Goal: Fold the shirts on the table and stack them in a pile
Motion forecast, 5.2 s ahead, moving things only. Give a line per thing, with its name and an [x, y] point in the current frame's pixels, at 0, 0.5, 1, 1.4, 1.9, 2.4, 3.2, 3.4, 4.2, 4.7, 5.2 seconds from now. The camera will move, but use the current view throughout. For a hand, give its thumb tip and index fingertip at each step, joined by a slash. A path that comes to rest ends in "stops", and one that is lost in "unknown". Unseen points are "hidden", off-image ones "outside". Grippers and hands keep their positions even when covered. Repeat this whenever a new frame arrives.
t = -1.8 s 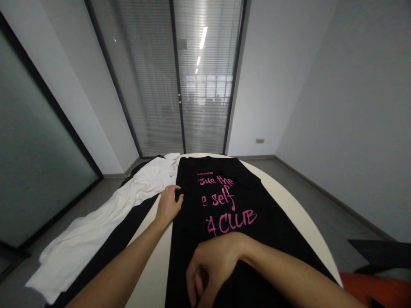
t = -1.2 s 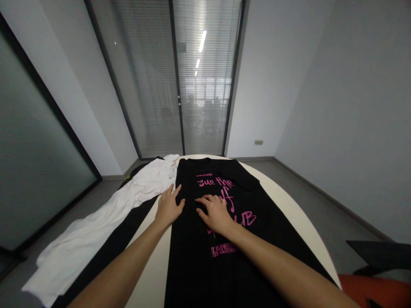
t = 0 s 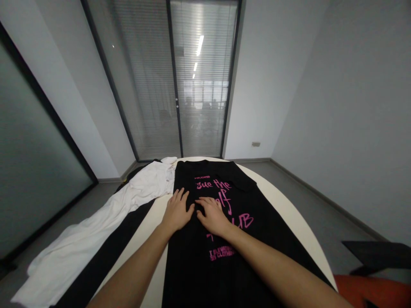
black T-shirt with pink lettering: [222, 221] [220, 220] [221, 219] [220, 219] [220, 219] [222, 219] [212, 219] [211, 218] [207, 220] [208, 224] [209, 223]
left hand: [192, 204]/[189, 192] [181, 194]/[181, 187] [190, 202]/[189, 191] [196, 208]/[195, 193] [201, 211]/[195, 193] unknown
right hand: [198, 212]/[195, 202] [192, 188]/[190, 184] [197, 189]/[193, 181] [197, 191]/[194, 185] [225, 177]/[228, 171] [248, 181]/[253, 184] [207, 189]/[203, 181] [208, 185]/[207, 182] [204, 198]/[207, 197] [210, 240]/[219, 233] [211, 212]/[209, 212]

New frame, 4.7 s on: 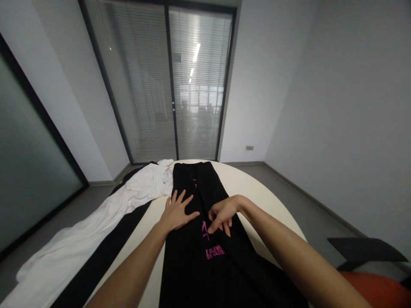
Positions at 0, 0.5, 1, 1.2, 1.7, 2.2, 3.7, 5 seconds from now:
black T-shirt with pink lettering: [205, 222] [207, 222] [206, 217] [206, 215] [209, 210] [213, 219] [211, 219] [210, 215]
left hand: [199, 213]/[192, 195] [185, 198]/[183, 192] [177, 192]/[179, 184] [179, 187]/[183, 179] [188, 185]/[189, 179] [208, 218]/[216, 212] [206, 242]/[215, 246] [224, 263]/[232, 240]
right hand: [208, 237]/[216, 231] [209, 211]/[206, 212] [220, 186]/[215, 180] [224, 184]/[220, 177] [226, 182]/[224, 174] [223, 233]/[235, 232] [219, 226]/[213, 220] [213, 207]/[208, 202]

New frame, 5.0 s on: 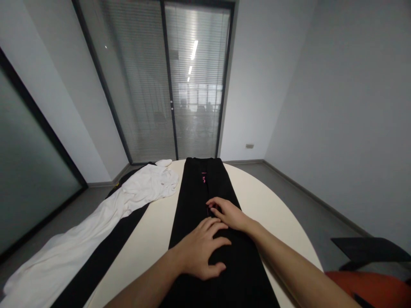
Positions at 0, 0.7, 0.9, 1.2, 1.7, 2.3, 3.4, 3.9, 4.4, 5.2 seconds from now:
left hand: [223, 272]/[232, 246] [223, 269]/[233, 237] [224, 269]/[233, 236] [226, 273]/[234, 237] [207, 231]/[213, 212] [206, 237]/[213, 214] [185, 204]/[185, 198] [181, 206]/[183, 203] [181, 207]/[183, 203] [196, 215]/[200, 206]
right hand: [212, 210]/[206, 205] [207, 180]/[202, 178] [207, 183]/[202, 181] [207, 187]/[203, 182] [212, 206]/[213, 192] [212, 215]/[208, 198] [230, 201]/[228, 201] [214, 294]/[210, 285] outside [215, 222]/[214, 223]

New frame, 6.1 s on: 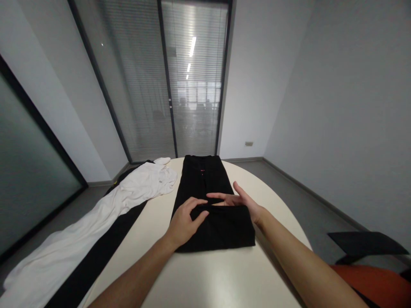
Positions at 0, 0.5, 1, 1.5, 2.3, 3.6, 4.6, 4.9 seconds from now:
black T-shirt with pink lettering: [207, 206] [207, 206] [208, 206] [207, 205] [206, 204] [206, 193] stops
left hand: [207, 211]/[209, 205] [204, 207]/[205, 208] [207, 211]/[208, 210] [206, 211]/[208, 207] [196, 202]/[197, 201] [182, 196]/[179, 186] [179, 204]/[174, 200] [181, 208]/[177, 199]
right hand: [231, 181]/[208, 197] [232, 206]/[213, 200] [212, 215]/[208, 216] [204, 220]/[205, 222] [206, 221]/[208, 222] [207, 181]/[208, 182] [227, 212]/[224, 198] [226, 223]/[220, 212]

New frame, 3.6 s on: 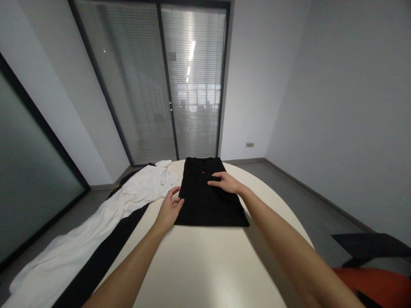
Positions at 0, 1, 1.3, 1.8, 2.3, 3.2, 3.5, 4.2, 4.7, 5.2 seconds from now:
black T-shirt with pink lettering: [207, 195] [206, 193] [207, 192] [205, 199] [209, 219] [209, 220] [209, 221] [211, 235] [210, 220] [209, 220]
left hand: [183, 198]/[180, 188] [181, 206]/[175, 202] [183, 210]/[179, 202] [178, 228]/[174, 221] [182, 207]/[176, 207] [183, 209]/[177, 207] [185, 217]/[177, 216] [185, 221]/[181, 217] [184, 191]/[179, 185] [180, 202]/[173, 197]
right hand: [208, 183]/[209, 184] [228, 214]/[225, 199] [227, 224]/[221, 214] [228, 229]/[223, 226] [220, 223]/[217, 221] [230, 207]/[228, 203] [232, 211]/[229, 206] [234, 220]/[231, 215] [230, 186]/[229, 179] [232, 201]/[236, 195]

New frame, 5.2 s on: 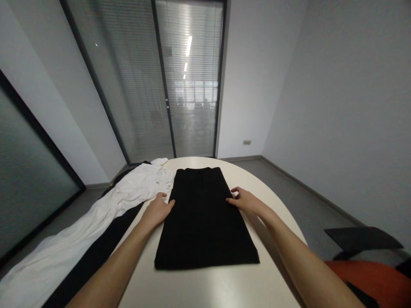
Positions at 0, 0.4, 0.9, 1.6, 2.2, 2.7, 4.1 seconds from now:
black T-shirt with pink lettering: [203, 219] [203, 220] [203, 231] [204, 219] [203, 215] [203, 210] [202, 210]
left hand: [174, 201]/[167, 196] [177, 216]/[172, 206] [175, 208]/[166, 214] [178, 189]/[174, 186] [174, 182]/[170, 175] [181, 190]/[179, 183] [175, 192]/[170, 193]
right hand: [227, 199]/[231, 193] [229, 212]/[233, 201] [226, 203]/[233, 204] [224, 184]/[224, 180] [226, 184]/[224, 183] [220, 186]/[218, 178] [227, 183]/[227, 185]

